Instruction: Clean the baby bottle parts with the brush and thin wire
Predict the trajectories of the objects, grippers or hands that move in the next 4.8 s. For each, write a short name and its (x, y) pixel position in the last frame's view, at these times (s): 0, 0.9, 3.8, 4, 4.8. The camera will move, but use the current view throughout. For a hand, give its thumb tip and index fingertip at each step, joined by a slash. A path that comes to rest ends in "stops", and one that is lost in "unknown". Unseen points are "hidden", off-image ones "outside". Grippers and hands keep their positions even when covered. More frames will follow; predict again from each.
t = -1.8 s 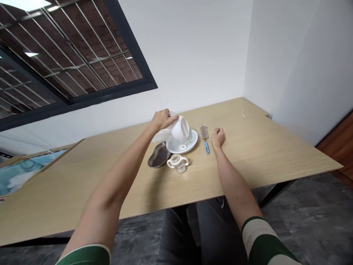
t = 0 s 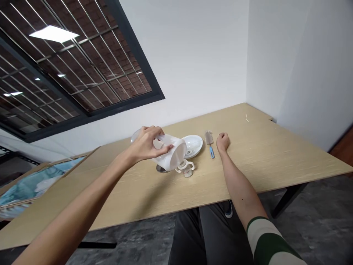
translucent pitcher with white lid: (165, 153) (167, 153) (120, 167) stops
left hand: (169, 149)/(166, 142) (169, 149)/(167, 143) (83, 171)/(99, 170) (124, 170)/(127, 166) (186, 148)/(190, 139)
right hand: (223, 134)/(219, 135) (223, 134)/(219, 135) (214, 142)/(218, 138) (211, 146)/(216, 142) (208, 150)/(213, 146)

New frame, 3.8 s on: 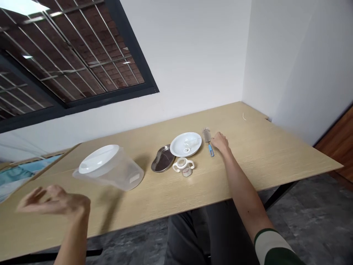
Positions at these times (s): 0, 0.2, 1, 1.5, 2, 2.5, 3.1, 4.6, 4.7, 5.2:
bottle brush with blue handle: (208, 141) (208, 141) (208, 140) (208, 139) (210, 140) (208, 139) (209, 140) (178, 136) (176, 139) (179, 139)
clear plastic bottle cap: (186, 143) (186, 143) (186, 143) (186, 143) (186, 143) (186, 143) (186, 143) (163, 145) stops
left hand: (60, 174)/(81, 172) (115, 172)/(118, 167) (183, 146)/(187, 136) (184, 143)/(186, 133) (170, 236)/(175, 219) unknown
right hand: (212, 139)/(216, 136) (209, 144)/(214, 140) (206, 148)/(211, 144) (206, 147)/(212, 141) (206, 145)/(213, 141) (207, 144)/(213, 140) (207, 144)/(213, 140) (190, 142)/(191, 139) (189, 144)/(191, 142) (190, 143)/(192, 143)

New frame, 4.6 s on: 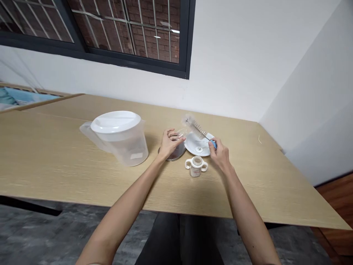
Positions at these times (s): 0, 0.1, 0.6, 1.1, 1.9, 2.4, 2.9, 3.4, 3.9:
left hand: (185, 139)/(174, 130) (185, 138)/(174, 130) (182, 136)/(174, 130) (181, 135)/(173, 129) (179, 132)/(175, 128) (181, 136)/(177, 127) (181, 135)/(177, 128) (179, 132)/(178, 130) (177, 129)/(178, 133)

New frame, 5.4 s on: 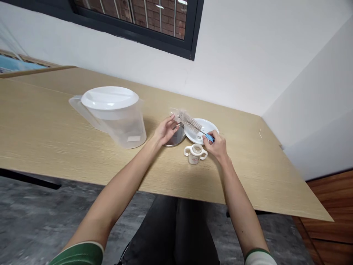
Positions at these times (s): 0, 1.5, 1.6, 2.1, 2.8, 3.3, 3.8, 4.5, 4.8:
clear plastic bottle cap: (178, 118) (176, 118) (175, 117) (172, 115) (173, 115) (172, 115) (173, 116) (171, 115) (171, 114)
right hand: (204, 137)/(207, 137) (204, 135)/(208, 133) (205, 133)/(207, 132) (212, 129)/(216, 126) (214, 128)/(216, 127) (215, 128)/(216, 134) (215, 128)/(213, 139) (211, 129)/(211, 134) (212, 129)/(211, 135)

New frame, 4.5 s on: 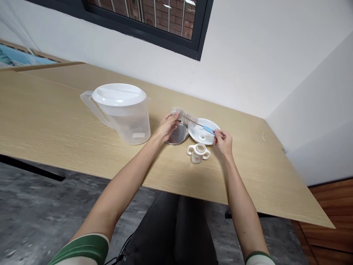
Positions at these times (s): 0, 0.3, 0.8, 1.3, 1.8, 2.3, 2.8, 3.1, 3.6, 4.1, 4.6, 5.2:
bottle brush with blue handle: (197, 124) (197, 122) (197, 122) (197, 121) (198, 121) (197, 124) (197, 122) (197, 122) (197, 124) (196, 124) (212, 114) (213, 115)
clear plastic bottle cap: (176, 114) (176, 113) (175, 113) (174, 113) (176, 113) (175, 113) (175, 113) (175, 113) (174, 113) (173, 114) (175, 118) (177, 128)
left hand: (179, 113)/(175, 116) (179, 114)/(175, 115) (180, 114)/(175, 115) (178, 113)/(172, 114) (181, 115)/(175, 114) (179, 112)/(174, 114) (180, 113)/(174, 114) (178, 112)/(174, 114) (178, 111)/(175, 114) (176, 109)/(173, 115) (181, 120)/(175, 116) (181, 131)/(177, 125)
right hand: (215, 130)/(214, 135) (216, 130)/(215, 135) (214, 130)/(214, 133) (213, 131)/(216, 128) (217, 130)/(219, 130) (215, 130)/(215, 133) (216, 129)/(215, 137) (212, 131)/(217, 128) (211, 132)/(214, 132) (209, 135)/(212, 131) (223, 130)/(227, 130) (225, 130)/(228, 130)

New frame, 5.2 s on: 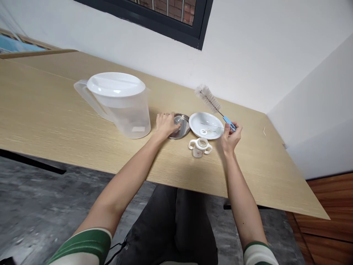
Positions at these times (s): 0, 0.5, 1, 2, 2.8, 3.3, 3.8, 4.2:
bottle brush with blue handle: (216, 108) (226, 106) (245, 107) (241, 112) (239, 110) (239, 108) (237, 110) (229, 110)
clear silicone bottle nipple: (212, 129) (212, 129) (212, 129) (212, 129) (212, 130) (201, 116) (189, 114) (185, 113)
left hand: (181, 124)/(178, 118) (181, 123)/(174, 115) (181, 114)/(179, 116) (207, 128)/(209, 129) (205, 131)/(210, 130) (202, 119)/(202, 111) (189, 115)/(185, 110) (187, 116)/(182, 108)
right hand: (228, 124)/(230, 124) (235, 122)/(236, 124) (246, 123)/(246, 127) (238, 124)/(240, 127) (236, 123)/(239, 126) (234, 122)/(237, 122) (232, 127)/(234, 123) (234, 120)/(224, 122)

